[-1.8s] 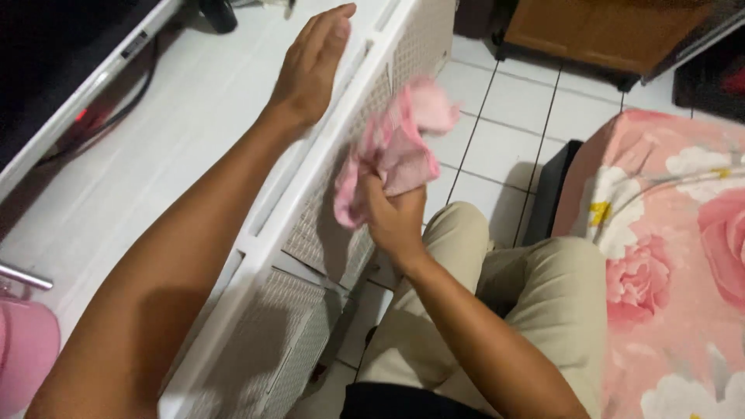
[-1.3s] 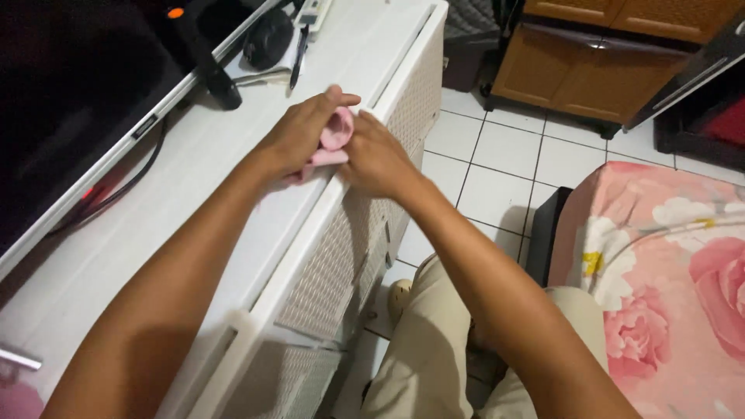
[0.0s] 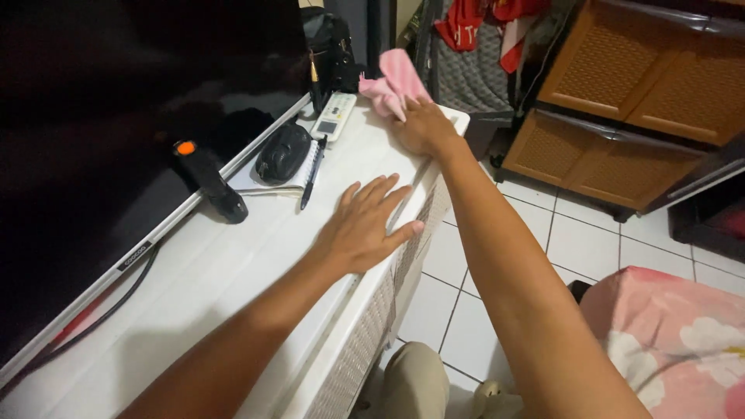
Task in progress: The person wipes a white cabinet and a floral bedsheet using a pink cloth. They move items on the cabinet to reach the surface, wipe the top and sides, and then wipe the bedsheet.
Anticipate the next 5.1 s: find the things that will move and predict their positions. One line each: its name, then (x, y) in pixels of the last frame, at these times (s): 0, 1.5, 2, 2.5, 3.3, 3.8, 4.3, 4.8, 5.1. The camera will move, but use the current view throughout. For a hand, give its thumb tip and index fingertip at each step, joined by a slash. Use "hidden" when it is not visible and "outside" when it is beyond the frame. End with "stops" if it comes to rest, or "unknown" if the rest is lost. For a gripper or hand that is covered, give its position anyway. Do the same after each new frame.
pink cloth: (393, 88) (352, 112) (340, 150) (378, 99) (436, 111) (410, 148) (403, 199) (434, 127) (443, 110)
left hand: (422, 222)/(409, 190) (405, 211)/(378, 218) (401, 215)/(377, 228) (403, 214)/(382, 223) (402, 215)/(385, 210) (404, 217)/(392, 190) (407, 217)/(392, 201) (416, 218)/(403, 196) (412, 219)/(403, 193)
right hand: (388, 125)/(393, 116) (353, 147)/(362, 142) (365, 181)/(359, 175) (375, 125)/(379, 121) (414, 139)/(425, 118) (391, 196)/(401, 164) (398, 240)/(397, 209) (431, 155)/(430, 121) (441, 131)/(443, 127)

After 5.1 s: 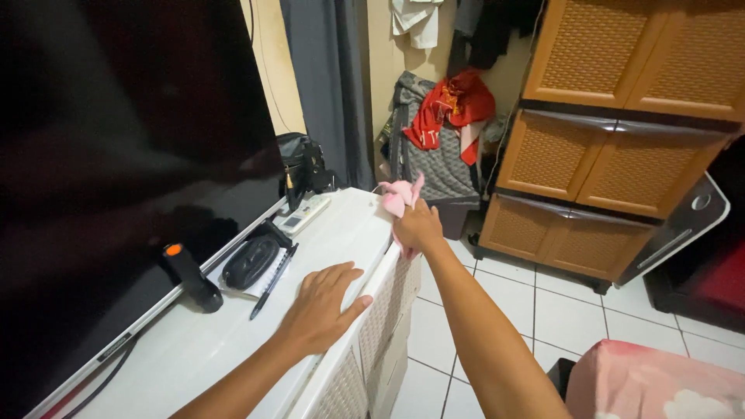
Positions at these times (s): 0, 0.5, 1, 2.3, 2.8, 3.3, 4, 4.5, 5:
pink cloth: (400, 200) (377, 233) (347, 271) (403, 216) (366, 264) (367, 253) (408, 205) (368, 242) (301, 332)
left hand: (367, 298)/(362, 274) (370, 298)/(361, 270) (365, 294)/(355, 264) (364, 293)/(355, 263) (364, 295)/(352, 266) (365, 298)/(354, 268) (367, 293)/(357, 265) (368, 292)/(356, 260) outside/(297, 370)
right hand: (400, 218)/(403, 214) (365, 262)/(379, 239) (337, 303)/(342, 288) (393, 236)/(403, 229) (345, 307)/(361, 275) (348, 264)/(359, 250) (394, 217)/(409, 214) (350, 271)/(367, 252) (309, 370)/(308, 336)

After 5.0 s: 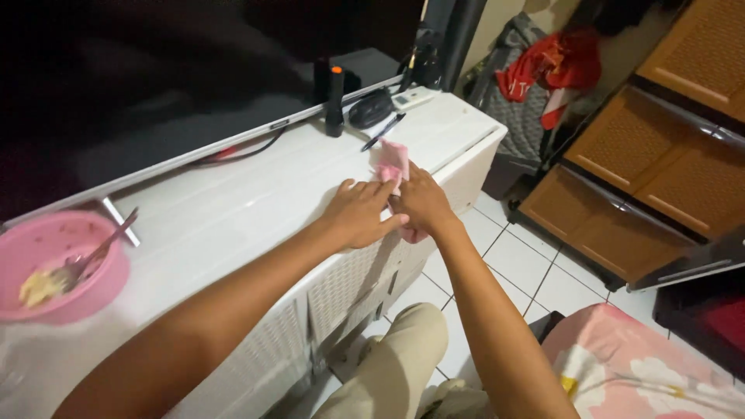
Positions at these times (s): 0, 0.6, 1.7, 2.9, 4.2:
pink cloth: (392, 171) (368, 179) (314, 151) (297, 206) (441, 133)
left hand: (406, 217)/(394, 183) (325, 268)/(304, 233) (238, 323)/(246, 270) (251, 316)/(254, 260) (432, 186)/(419, 167)
right hand: (391, 197)/(393, 178) (351, 202)/(372, 191) (297, 167)/(317, 156) (288, 232)/(290, 209) (432, 153)/(442, 142)

